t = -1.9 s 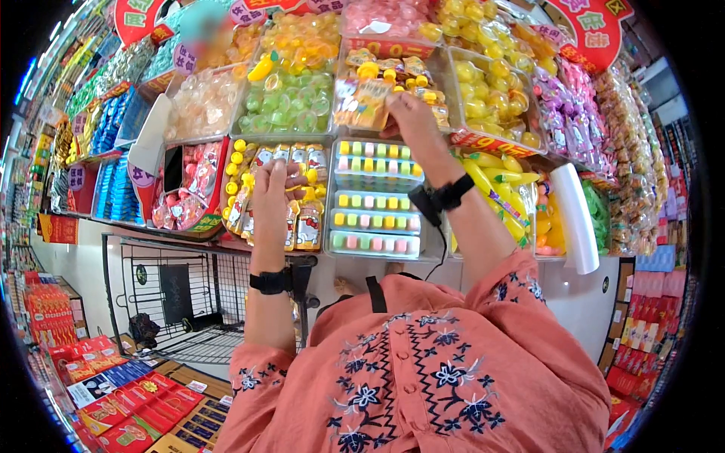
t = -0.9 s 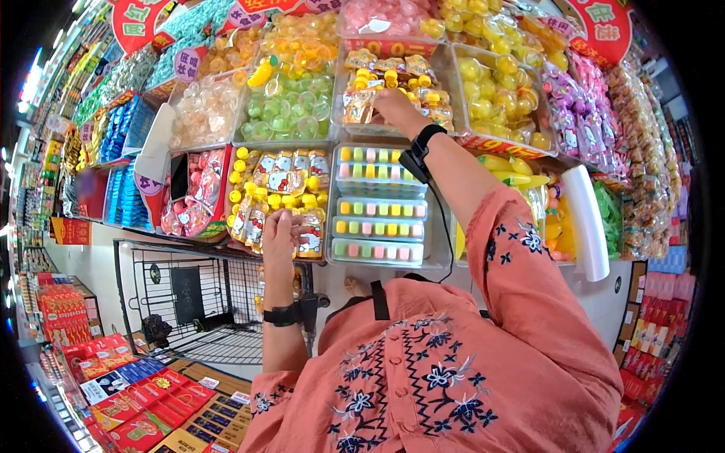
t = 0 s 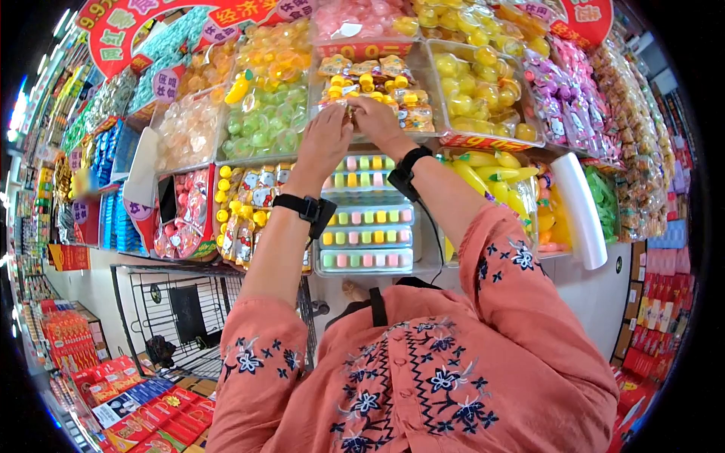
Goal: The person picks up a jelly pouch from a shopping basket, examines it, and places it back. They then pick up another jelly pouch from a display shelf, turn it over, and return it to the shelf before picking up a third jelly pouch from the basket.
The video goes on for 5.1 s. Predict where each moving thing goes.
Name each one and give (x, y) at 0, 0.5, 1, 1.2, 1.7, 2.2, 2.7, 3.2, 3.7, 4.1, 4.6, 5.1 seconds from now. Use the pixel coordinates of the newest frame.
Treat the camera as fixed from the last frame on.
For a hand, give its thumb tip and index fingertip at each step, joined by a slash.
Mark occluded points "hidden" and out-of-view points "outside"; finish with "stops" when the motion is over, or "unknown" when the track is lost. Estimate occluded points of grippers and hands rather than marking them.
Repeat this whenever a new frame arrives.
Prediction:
orange Hello Kitty jelly pouch with yellow cap: hidden hidden hidden hidden hidden hidden (275, 315) (245, 323) (248, 310) (256, 282) (285, 254) (332, 211)
left hand: (347, 127)/(342, 107) (354, 128)/(349, 111) (269, 250)/(267, 244) (245, 301)/(242, 297) (257, 337)/(257, 337) (281, 327)/(278, 328) (283, 321)/(276, 322) (226, 340)/(226, 332) (221, 319)/(226, 309) (230, 299)/(241, 290) (263, 273)/(272, 270) (307, 216)/(315, 215)
right hand: (357, 109)/(349, 104) (359, 113)/(353, 105) (334, 213)/(328, 217) (308, 280)/(307, 284) (283, 312)/(287, 311) (282, 308)/(287, 307) (281, 304)/(287, 305) (241, 312)/(249, 307) (238, 304)/(240, 300) (255, 277)/(256, 272) (292, 250)/(288, 241) (350, 199)/(340, 194)

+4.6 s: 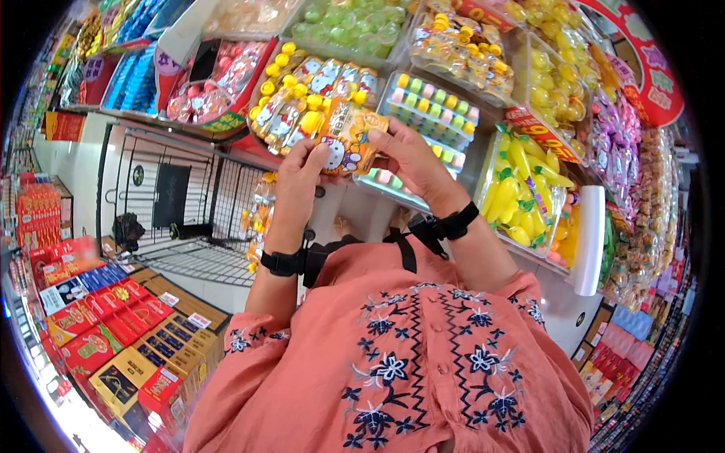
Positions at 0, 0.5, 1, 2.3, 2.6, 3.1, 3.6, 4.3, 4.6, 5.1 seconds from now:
orange Hello Kitty jelly pouch with yellow cap: (349, 138) (428, 114) (490, 82) (512, 33) (517, 43) (501, 42) stops
left hand: (322, 146)/(331, 148) (408, 102)/(410, 108) (483, 72)/(478, 82) (513, 36)/(514, 39) (514, 35)/(511, 34) (506, 33)/(490, 25) (500, 40)/(494, 26) (558, 12)/(546, 3) (362, 100)/(360, 114) (238, 223)/(238, 222)
right hand: (374, 130)/(362, 124) (456, 108)/(437, 102) (517, 85)/(498, 80) (535, 79)/(540, 74) (537, 80)/(541, 76) (539, 80)/(541, 76) (536, 80)/(539, 77) (534, 78)/(534, 75) (533, 78)/(529, 75) (345, 180)/(341, 178)

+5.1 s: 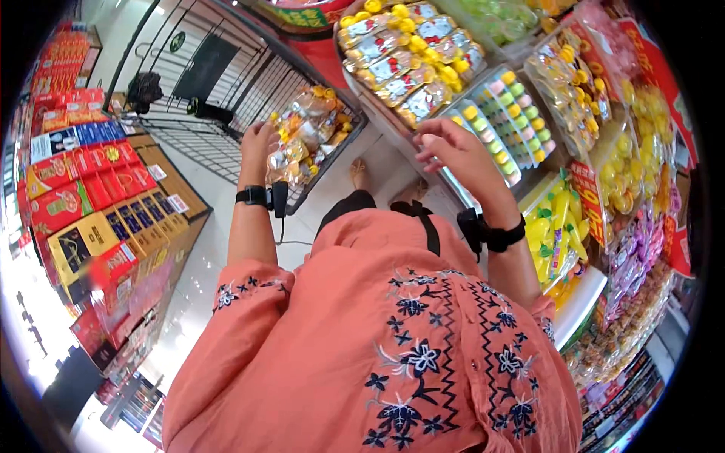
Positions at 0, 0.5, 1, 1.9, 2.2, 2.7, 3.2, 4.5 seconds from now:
orange Hello Kitty jelly pouch with yellow cap: hidden hidden (312, 111) (312, 89) (326, 84) (384, 83) (486, 124) (600, 112)
left hand: (270, 123)/(270, 122) (319, 130)/(311, 125) (325, 127)/(321, 123) (282, 105)/(288, 102) (290, 96)/(296, 95) (340, 73)/(355, 68) (479, 82)/(479, 79) (602, 98)/(596, 96)
right hand: (427, 138)/(419, 132) (369, 136)/(368, 136) (380, 133)/(379, 136) (345, 86)/(344, 95) (361, 84)/(361, 92) (426, 82)/(428, 90) (518, 115)/(513, 124) (611, 167)/(622, 165)

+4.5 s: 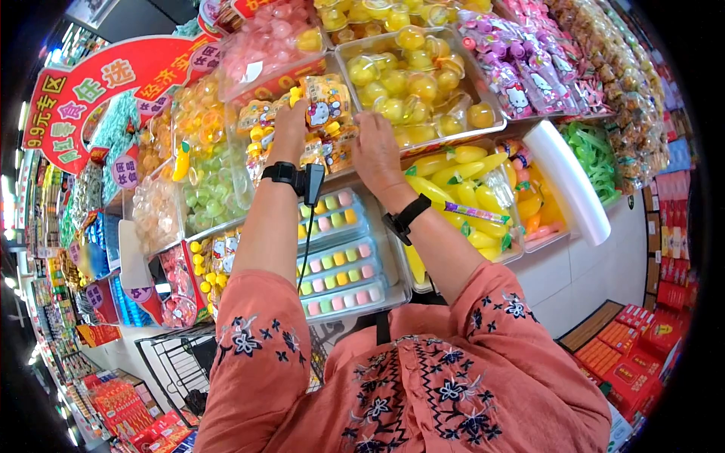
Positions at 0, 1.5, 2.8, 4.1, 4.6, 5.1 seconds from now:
orange Hello Kitty jelly pouch with yellow cap: hidden hidden hidden (294, 365) (261, 384) (245, 389)
left hand: (304, 100)/(305, 103) (330, 108)/(312, 89) (291, 371)/(286, 364) (302, 369)/(304, 366) (248, 391)/(252, 386) (233, 390)/(236, 386)
right hand: (362, 137)/(359, 118) (356, 142)/(357, 120) (271, 345)/(271, 339) (278, 365)/(281, 360) (251, 380)/(255, 375) (241, 385)/(245, 381)

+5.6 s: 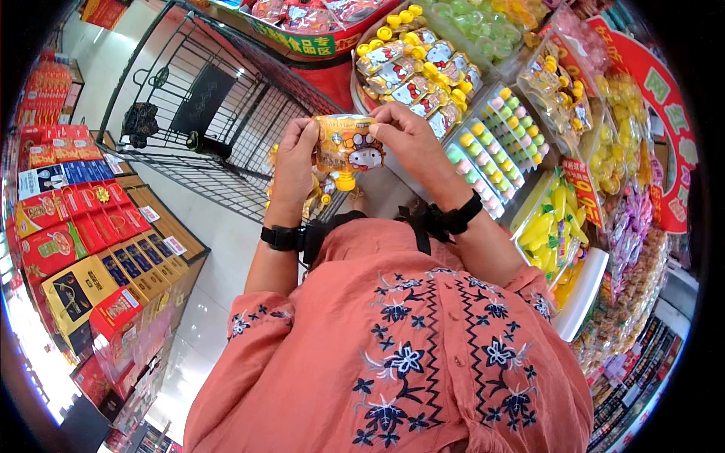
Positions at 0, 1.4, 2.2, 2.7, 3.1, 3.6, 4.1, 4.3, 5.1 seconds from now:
orange Hello Kitty jelly pouch with yellow cap: (347, 145) (434, 115) (586, 126) (604, 115) (596, 91) (574, 74) (576, 74) (578, 75) (580, 79)
left hand: (313, 123)/(322, 127) (421, 80)/(430, 87) (574, 138)/(560, 126) (597, 112)/(591, 94) (602, 83)/(592, 82) (576, 77)/(568, 71) (572, 77)/(574, 64) (572, 75)/(581, 67) (579, 79)/(576, 67)
right hand: (374, 127)/(376, 130) (452, 114)/(443, 104) (596, 138)/(591, 130) (608, 126)/(604, 121) (609, 138)/(610, 134) (602, 144)/(607, 140) stops

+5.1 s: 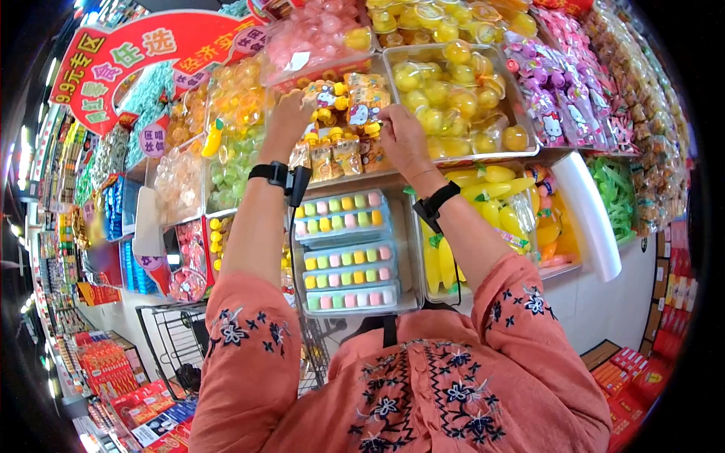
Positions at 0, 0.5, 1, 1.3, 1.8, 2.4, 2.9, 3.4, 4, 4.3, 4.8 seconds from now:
orange Hello Kitty jelly pouch with yellow cap: hidden hidden hidden hidden hidden (277, 343) (268, 351) (219, 358) (238, 341) (251, 340) (253, 330)
left hand: (312, 105)/(303, 95) (245, 302)/(248, 296) (296, 355)/(297, 355) (268, 364)/(268, 365) (271, 355)/(272, 356) (276, 340)/(272, 343) (265, 348)/(265, 349) (217, 373)/(218, 374) (211, 353)/(215, 339) (225, 348)/(229, 334) (225, 342)/(231, 330)
right hand: (387, 126)/(384, 116) (370, 137)/(369, 128) (278, 333)/(282, 330) (274, 343)/(278, 341) (278, 347)/(282, 346) (298, 354)/(301, 354) (298, 353)/(301, 352) (229, 355)/(235, 347) (238, 325)/(238, 315) (250, 326)/(249, 315) (258, 311)/(254, 303)

